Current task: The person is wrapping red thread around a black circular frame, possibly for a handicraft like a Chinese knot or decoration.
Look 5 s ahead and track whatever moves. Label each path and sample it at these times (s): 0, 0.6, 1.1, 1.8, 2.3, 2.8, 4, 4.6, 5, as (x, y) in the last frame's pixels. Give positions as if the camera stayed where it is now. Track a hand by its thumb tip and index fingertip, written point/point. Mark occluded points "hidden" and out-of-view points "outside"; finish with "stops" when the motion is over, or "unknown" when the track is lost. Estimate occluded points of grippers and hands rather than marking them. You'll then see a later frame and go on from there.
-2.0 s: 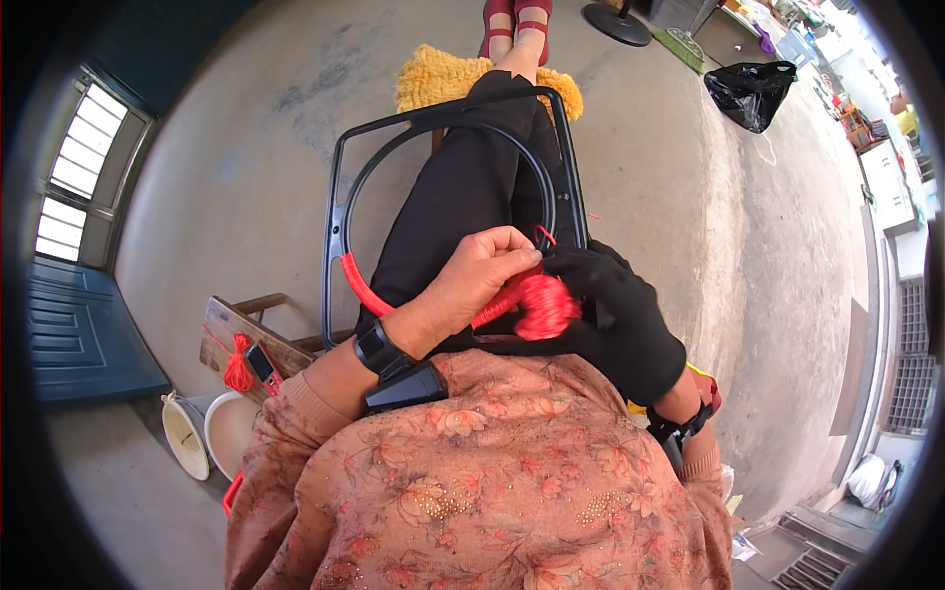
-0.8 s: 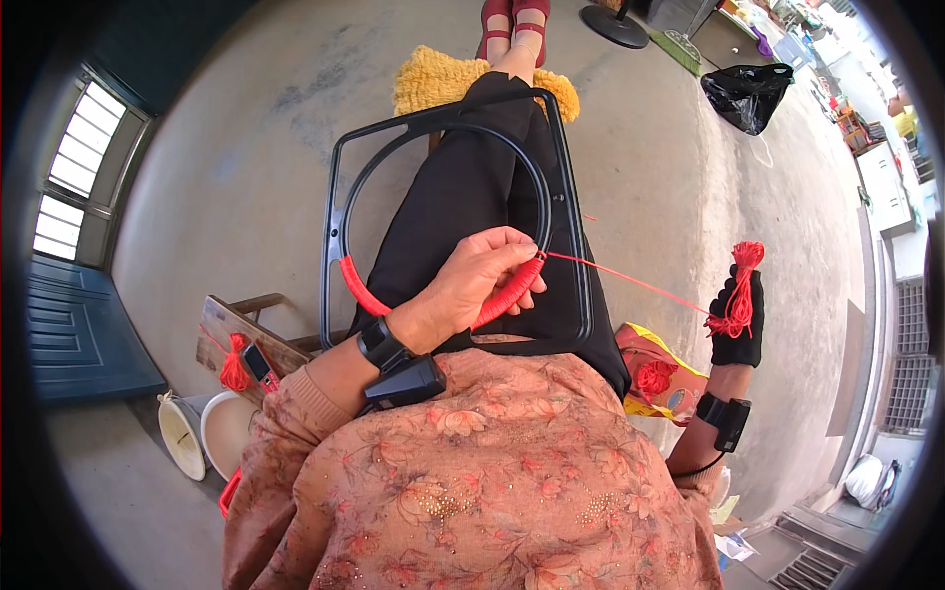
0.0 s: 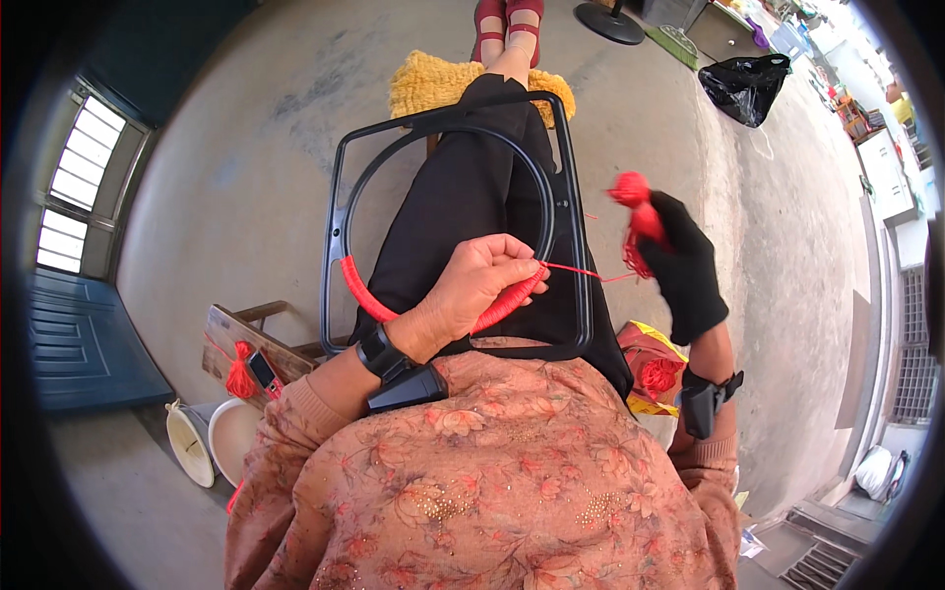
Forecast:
bundle of red thread: (639, 221) (521, 246) (525, 299) (733, 275) (512, 193) (534, 291) (523, 201) (535, 293) (631, 304)
right hand: (646, 239)/(650, 198) (542, 230)/(523, 198) (551, 319)/(543, 276) (749, 260)/(730, 253) (532, 217)/(513, 193) (565, 302)/(546, 263) (539, 210)/(517, 188) (567, 305)/(552, 265) (646, 292)/(635, 254)

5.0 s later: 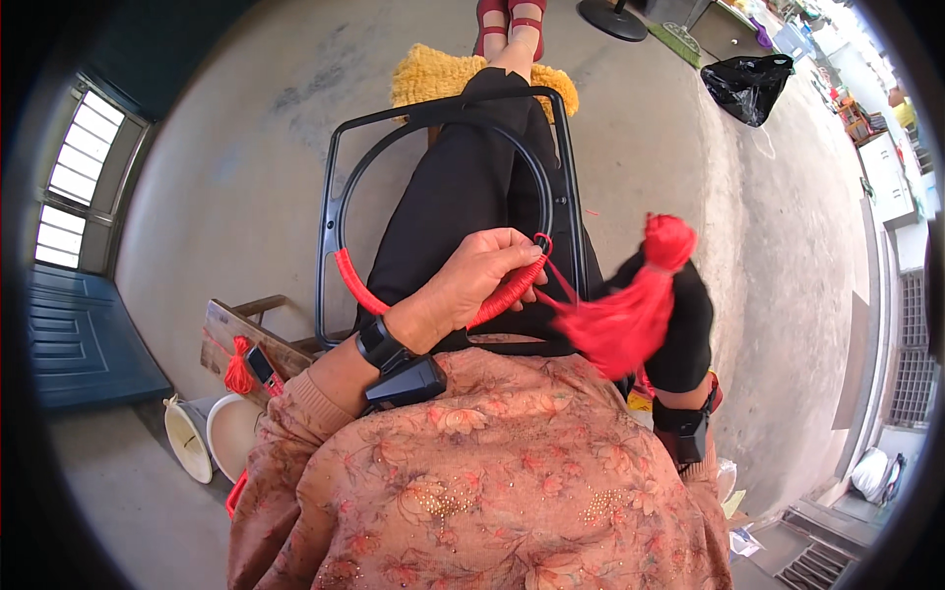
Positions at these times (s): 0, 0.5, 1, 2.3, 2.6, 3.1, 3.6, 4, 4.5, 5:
bundle of red thread: (635, 302) (694, 323) (711, 232) (543, 289) (744, 321) (767, 317) (603, 182) (530, 164) (513, 212) (543, 282)
right hand: (650, 291)/(639, 253) (738, 287)/(702, 265) (718, 210)/(715, 180) (560, 310)/(553, 262) (767, 300)/(734, 290) (780, 302)/(764, 295) (622, 212)/(624, 165) (531, 217)/(517, 204) (525, 227)/(508, 208) (577, 286)/(560, 245)

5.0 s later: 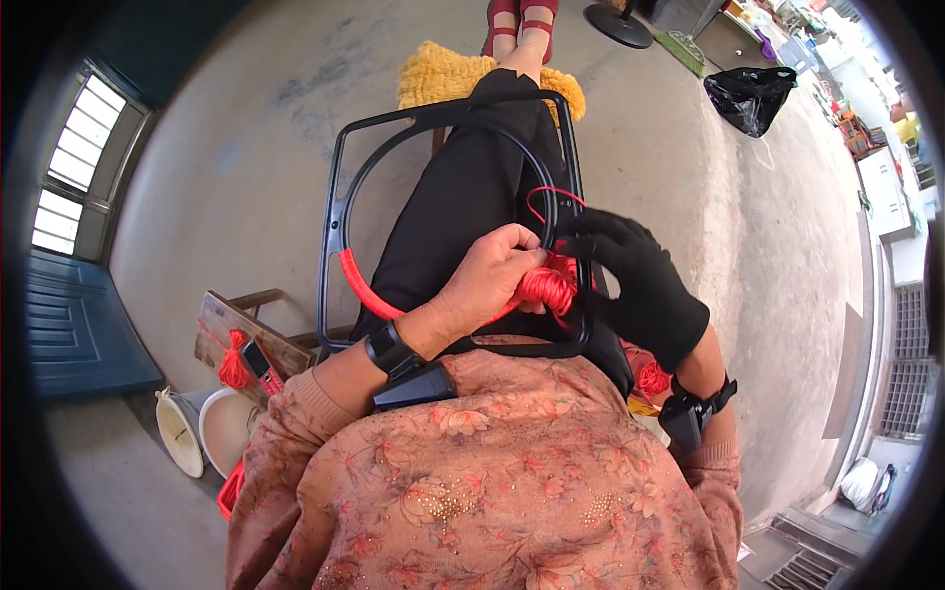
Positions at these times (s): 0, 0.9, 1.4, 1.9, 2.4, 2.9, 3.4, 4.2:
bundle of red thread: (549, 285) (725, 322) (771, 320) (769, 313) (764, 308) (765, 310) (762, 310) (757, 306)
left hand: (542, 253)/(545, 256) (538, 243)/(543, 255) (535, 241)/(541, 250) stops
right hand: (584, 289)/(570, 249) (752, 295)/(723, 283) (775, 310)/(770, 295) (787, 295)/(772, 282) (782, 289)/(766, 279) (780, 298)/(773, 281) (760, 299)/(769, 280) (773, 291)/(763, 272)

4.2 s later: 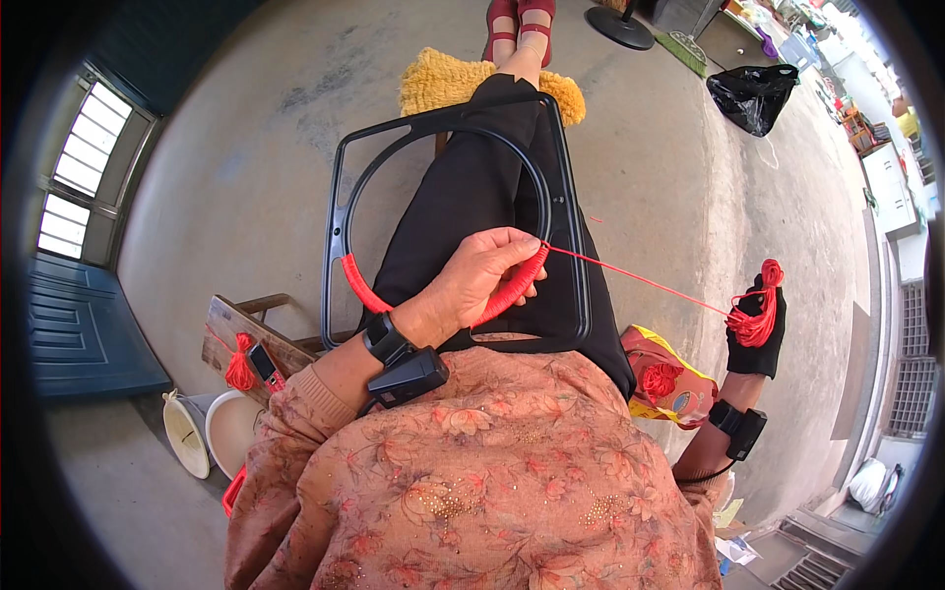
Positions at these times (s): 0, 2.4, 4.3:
bundle of red thread: (760, 307) hidden (711, 288)

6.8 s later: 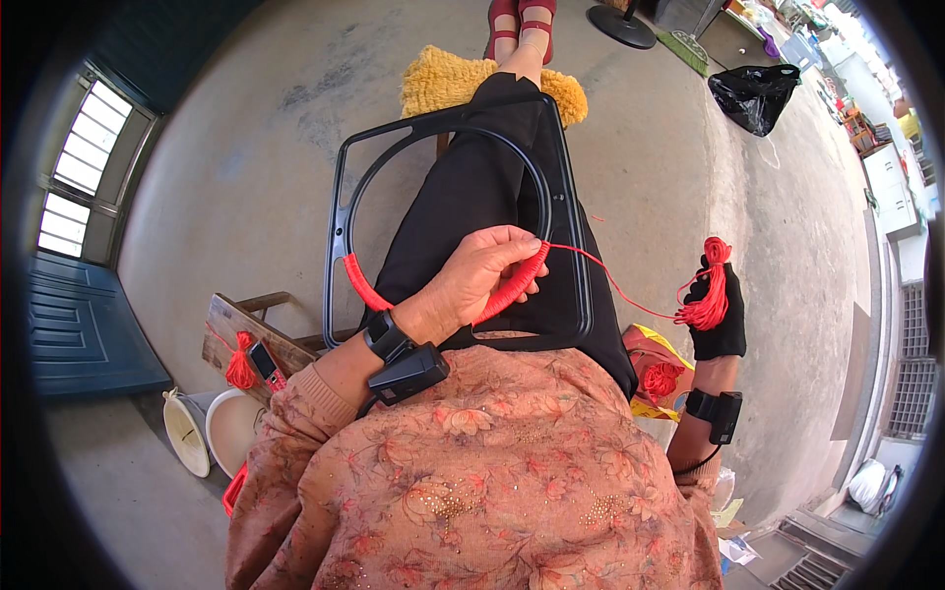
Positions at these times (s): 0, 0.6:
bundle of red thread: (710, 289) (692, 281)

